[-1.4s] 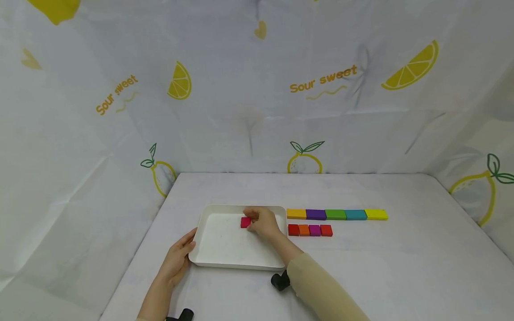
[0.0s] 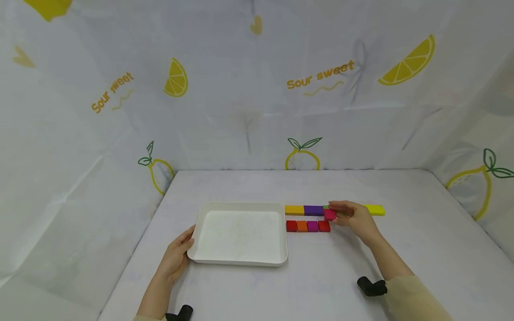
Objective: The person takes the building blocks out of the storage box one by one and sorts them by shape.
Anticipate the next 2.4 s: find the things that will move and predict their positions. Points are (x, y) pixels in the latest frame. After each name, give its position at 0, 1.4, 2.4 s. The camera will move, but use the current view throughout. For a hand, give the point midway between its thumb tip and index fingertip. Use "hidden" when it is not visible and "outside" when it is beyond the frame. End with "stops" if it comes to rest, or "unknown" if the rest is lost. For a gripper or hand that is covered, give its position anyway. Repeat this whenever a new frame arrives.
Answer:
pink square block: (330, 215) (336, 225) (336, 228)
right hand: (337, 211) (342, 223) (340, 216)

